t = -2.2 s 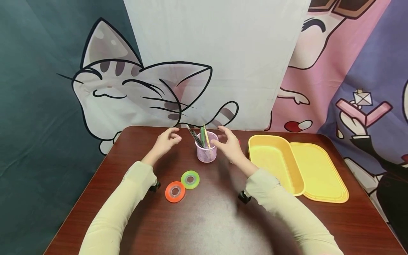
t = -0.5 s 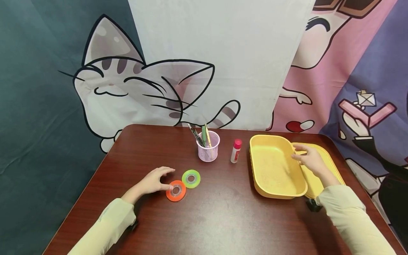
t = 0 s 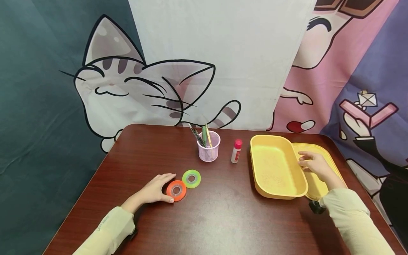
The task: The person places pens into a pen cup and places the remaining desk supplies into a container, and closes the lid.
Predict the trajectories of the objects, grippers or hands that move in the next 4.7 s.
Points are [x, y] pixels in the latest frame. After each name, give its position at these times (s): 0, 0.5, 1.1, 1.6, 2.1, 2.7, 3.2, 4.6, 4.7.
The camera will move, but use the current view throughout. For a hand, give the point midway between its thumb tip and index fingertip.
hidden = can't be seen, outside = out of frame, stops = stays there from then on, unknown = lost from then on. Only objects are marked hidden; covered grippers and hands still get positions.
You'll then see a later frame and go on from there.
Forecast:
orange tape roll: [176, 191] [176, 191] [177, 191] [179, 186] [193, 173] [214, 165] [237, 163] [271, 171] [271, 174]
left hand: [174, 189] [174, 192] [175, 193] [177, 189] [191, 176] [213, 168] [236, 165] [269, 173] [270, 175]

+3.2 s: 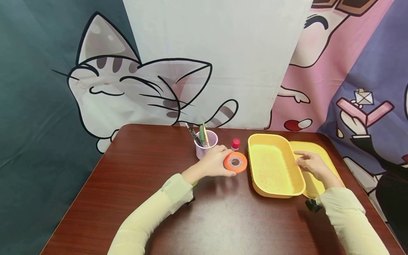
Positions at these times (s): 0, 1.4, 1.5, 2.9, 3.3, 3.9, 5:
orange tape roll: [235, 162] [268, 170] [269, 173] [264, 178] stops
left hand: [234, 165] [267, 172] [268, 174] [268, 170] [253, 164] [219, 166] [189, 177]

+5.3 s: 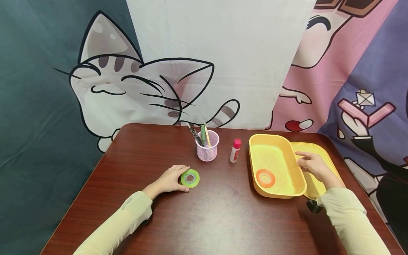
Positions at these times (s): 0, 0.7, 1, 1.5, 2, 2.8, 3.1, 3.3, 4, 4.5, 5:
green tape roll: [190, 178] [190, 178] [190, 178] [192, 177] [200, 170] [225, 160] [240, 160] [248, 161] [265, 162] stops
left hand: [188, 179] [188, 180] [189, 180] [190, 180] [198, 172] [224, 162] [238, 162] [248, 165] [264, 164] stops

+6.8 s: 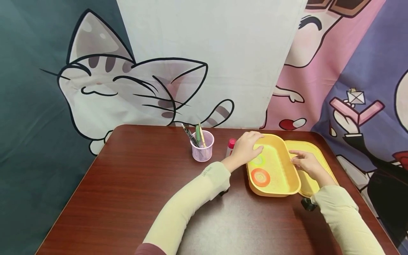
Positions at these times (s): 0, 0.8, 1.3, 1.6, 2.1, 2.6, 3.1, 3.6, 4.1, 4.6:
glue stick with red cap: [230, 149] [230, 149] [231, 149] [231, 149] [235, 143] [248, 138] [262, 145] [269, 153] [276, 164] [279, 170]
left hand: [264, 142] [234, 140] [232, 145] [233, 145] [237, 139] [250, 133] [261, 140] [270, 149] [277, 158] [281, 164]

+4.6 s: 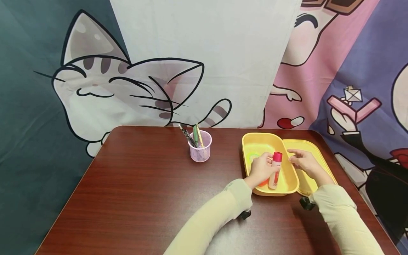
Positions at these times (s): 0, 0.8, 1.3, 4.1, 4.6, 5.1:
yellow hinged container lid: [317, 162] [317, 162] [317, 162] [317, 162] [313, 167] [311, 169]
left hand: [279, 163] [277, 165] [276, 166] [248, 154] stops

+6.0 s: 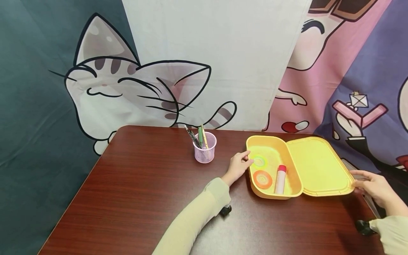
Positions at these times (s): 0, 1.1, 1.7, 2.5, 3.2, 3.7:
yellow hinged container lid: [319, 166] [324, 156] [319, 151] [306, 150] [295, 150] [282, 144]
right hand: [352, 178] [364, 166] [355, 157] [329, 153] [305, 155] [287, 160]

